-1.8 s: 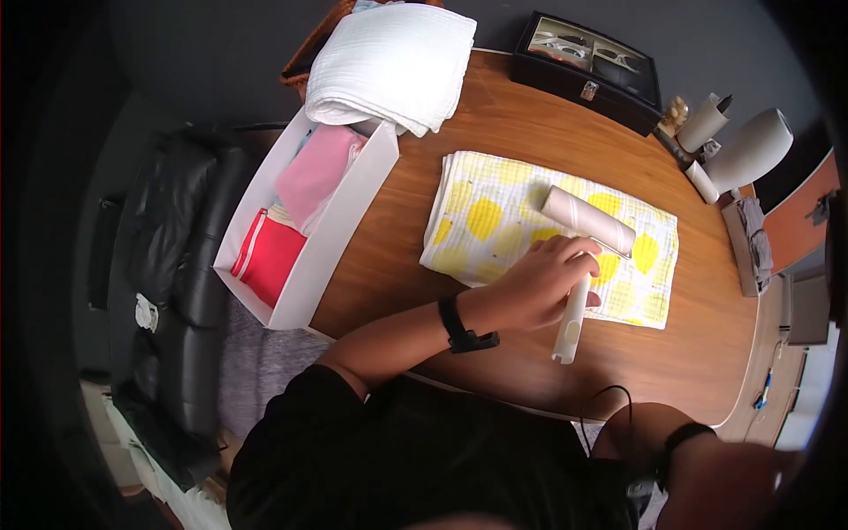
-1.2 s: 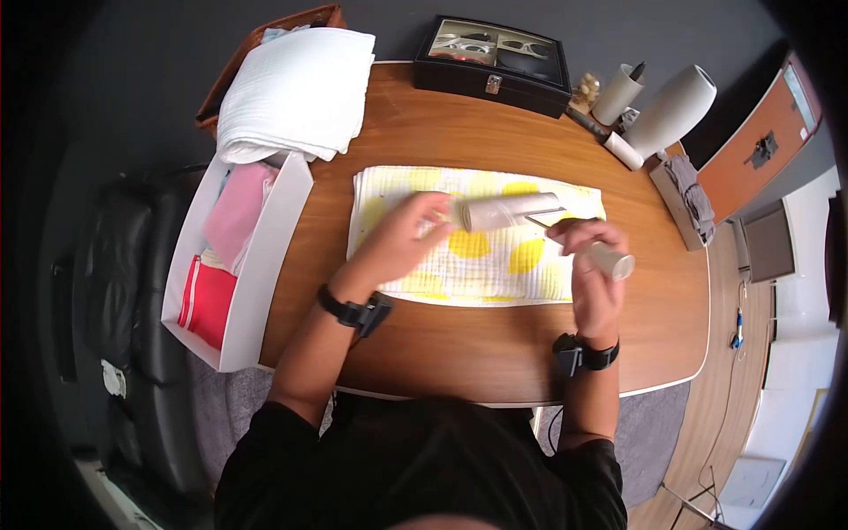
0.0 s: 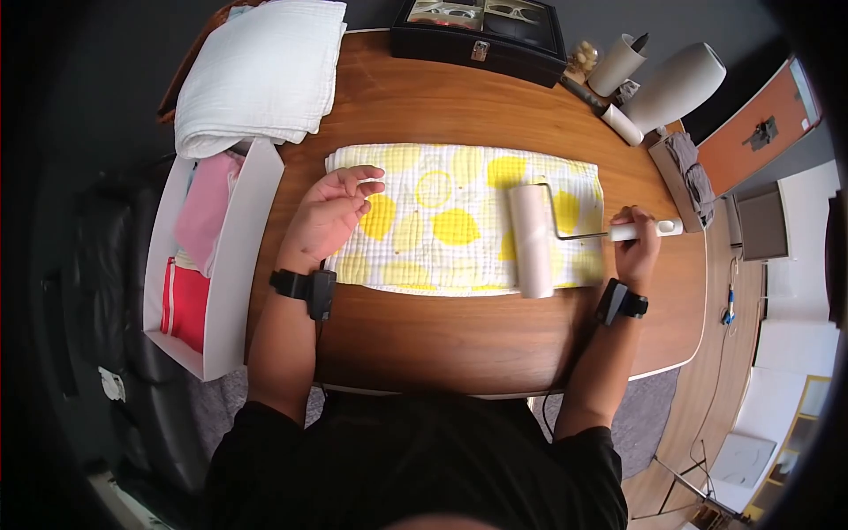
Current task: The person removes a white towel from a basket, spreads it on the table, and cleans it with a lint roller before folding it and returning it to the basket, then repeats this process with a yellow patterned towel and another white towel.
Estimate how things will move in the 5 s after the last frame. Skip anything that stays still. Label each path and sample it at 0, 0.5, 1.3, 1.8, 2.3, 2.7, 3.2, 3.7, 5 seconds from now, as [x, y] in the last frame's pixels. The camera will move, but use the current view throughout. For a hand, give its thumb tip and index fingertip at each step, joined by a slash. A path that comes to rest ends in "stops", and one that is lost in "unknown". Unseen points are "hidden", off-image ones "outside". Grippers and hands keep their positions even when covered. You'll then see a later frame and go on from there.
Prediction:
large white lint roller: [534, 240] [453, 256] [468, 244] [501, 236] [563, 240] [461, 238] [466, 231] [582, 232] [445, 189]
left hand: [357, 200]/[348, 194] [359, 204]/[354, 198] [185, 485]/[222, 514] [164, 457]/[214, 525] [355, 164]/[360, 149] [359, 184]/[360, 159] [364, 182]/[368, 170] [364, 173]/[362, 162] [357, 191]/[357, 189]
right hand: [637, 212]/[620, 215] [566, 224]/[550, 229] [586, 214]/[567, 219] [615, 212]/[600, 215] [659, 222]/[647, 228] [585, 221]/[571, 223] [585, 210]/[574, 216] [667, 222]/[662, 230] [554, 199]/[533, 207]

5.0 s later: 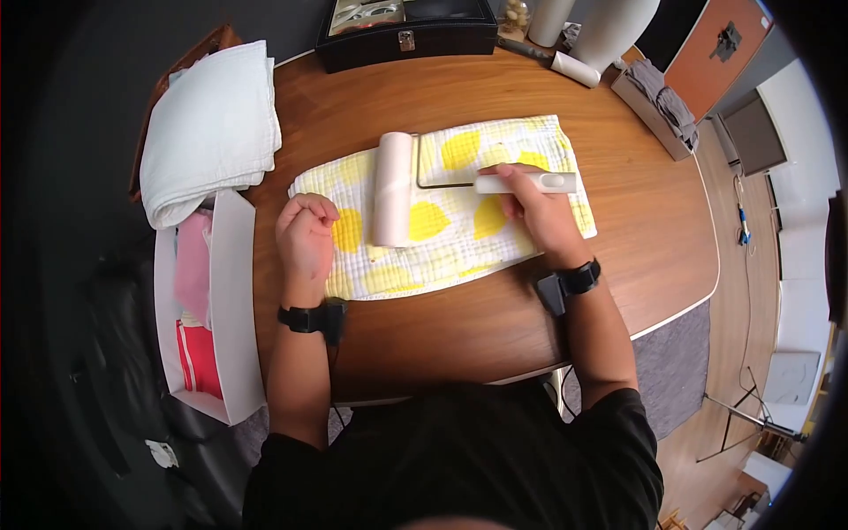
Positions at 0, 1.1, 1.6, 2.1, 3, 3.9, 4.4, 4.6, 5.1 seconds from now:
large white lint roller: [396, 188] [522, 166] [513, 121] [551, 145] [474, 236] [440, 266] [544, 213] [452, 242] [575, 206]
left hand: [319, 213]/[316, 212] [323, 216]/[321, 224] [323, 208]/[331, 197] [321, 213]/[331, 201] [323, 217]/[328, 224] [323, 217]/[327, 226] stops
right hand: [509, 165]/[492, 179] [631, 145]/[619, 150] [606, 144]/[596, 143] [650, 162]/[639, 159] [580, 188]/[564, 183] [544, 201]/[526, 207] [645, 165]/[635, 165] [562, 177]/[546, 179] [670, 175]/[659, 168]

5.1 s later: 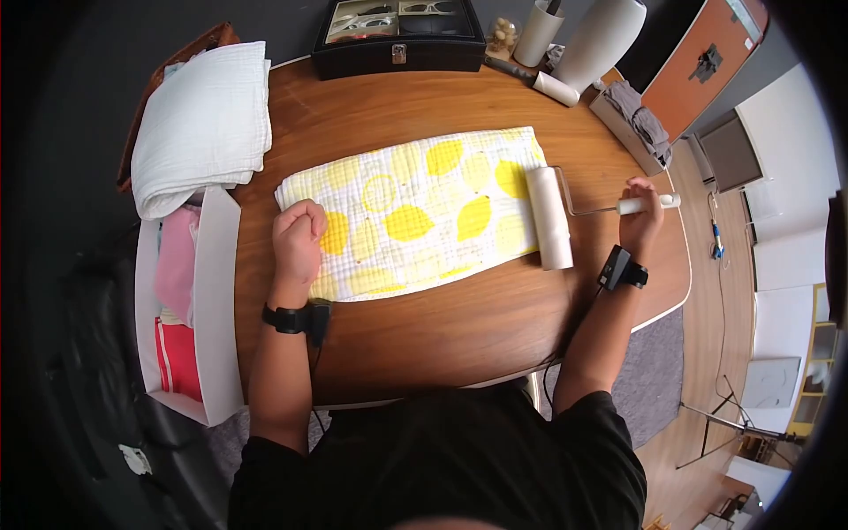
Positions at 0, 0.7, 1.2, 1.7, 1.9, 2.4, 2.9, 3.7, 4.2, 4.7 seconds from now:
large white lint roller: [551, 217] [473, 231] [491, 220] [409, 243] [465, 219] [339, 277] [443, 204] [459, 188] [312, 224] [465, 177]
left hand: [312, 223]/[313, 232] [313, 222]/[314, 233] [313, 220]/[312, 231] [259, 208]/[262, 206] [262, 197]/[265, 187] [250, 207]/[251, 191] [235, 196]/[247, 197] [245, 191]/[261, 198] [253, 190]/[266, 195] [261, 203]/[265, 188]
right hand: [643, 188]/[632, 182] [584, 177]/[569, 178] [588, 171]/[579, 171] [503, 178]/[505, 182] [555, 165]/[556, 168] [412, 193]/[416, 193] [520, 131]/[515, 137] [548, 120]/[541, 133] [417, 178]/[412, 183] [564, 125]/[555, 133]

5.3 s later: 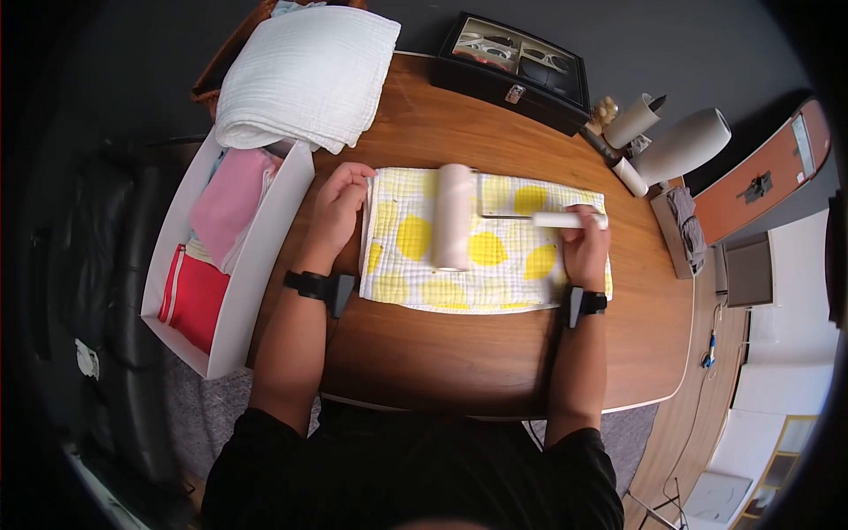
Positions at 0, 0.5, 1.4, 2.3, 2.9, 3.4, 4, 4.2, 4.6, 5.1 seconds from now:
large white lint roller: [456, 217] [417, 213] [476, 213] [550, 224] [545, 222] [450, 182] [476, 247] [454, 174] [463, 228] [451, 169]
left hand: [362, 185]/[372, 175] [377, 190]/[377, 177] [378, 192]/[377, 172] [382, 193]/[381, 173] [382, 193]/[381, 174] [379, 191]/[379, 173] [379, 188]/[378, 174] [368, 173]/[381, 173] stops
right hand: [582, 212]/[572, 212] [554, 211]/[546, 216] [603, 204]/[597, 208] [653, 229]/[643, 229] [649, 231]/[643, 233] [540, 227]/[529, 218] [507, 356]/[502, 342] [472, 293]/[479, 279] [495, 366]/[512, 339] [478, 301]/[488, 280]

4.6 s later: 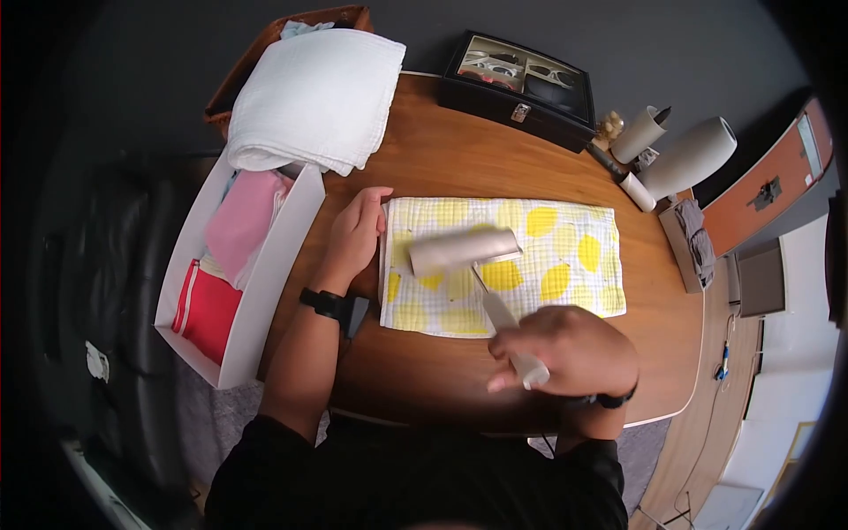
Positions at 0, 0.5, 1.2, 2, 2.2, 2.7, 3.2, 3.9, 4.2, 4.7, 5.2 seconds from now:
large white lint roller: [464, 252] [454, 194] [461, 215] [488, 284] [477, 241] [494, 243] [501, 257] [515, 228] [540, 266] [561, 214] [577, 226]
left hand: [374, 194]/[390, 195] [377, 199]/[391, 195] [379, 215]/[390, 196] [379, 213]/[392, 196] [381, 213]/[393, 196] [384, 214]/[395, 198] [401, 216]/[396, 201] stops
right hand: [494, 386]/[512, 360] [479, 322]/[490, 302] [486, 353]/[502, 330] [529, 402]/[542, 382] [507, 360]/[521, 344] [501, 362]/[521, 345] [503, 376]/[520, 357] [527, 337]/[544, 329] [541, 374]/[559, 355] [552, 311]/[565, 301] [561, 327]/[574, 315]

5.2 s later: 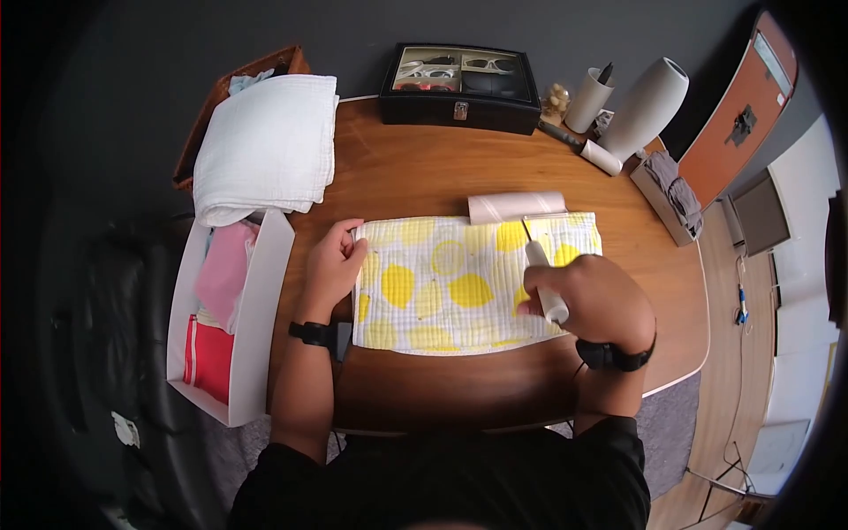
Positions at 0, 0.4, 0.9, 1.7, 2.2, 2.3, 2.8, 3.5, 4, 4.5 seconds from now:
large white lint roller: [517, 208] [527, 220] [529, 230] [553, 267] [552, 268] [544, 282] [482, 314] [476, 277] [449, 258] [532, 267]
right hand: [522, 313]/[535, 299] [524, 309]/[544, 300] [534, 306]/[550, 299] [557, 336]/[567, 328] [561, 338]/[570, 327] [556, 347]/[566, 337] [553, 417]/[550, 387] [604, 305]/[577, 283] [522, 226]/[525, 225] [561, 198]/[566, 201]

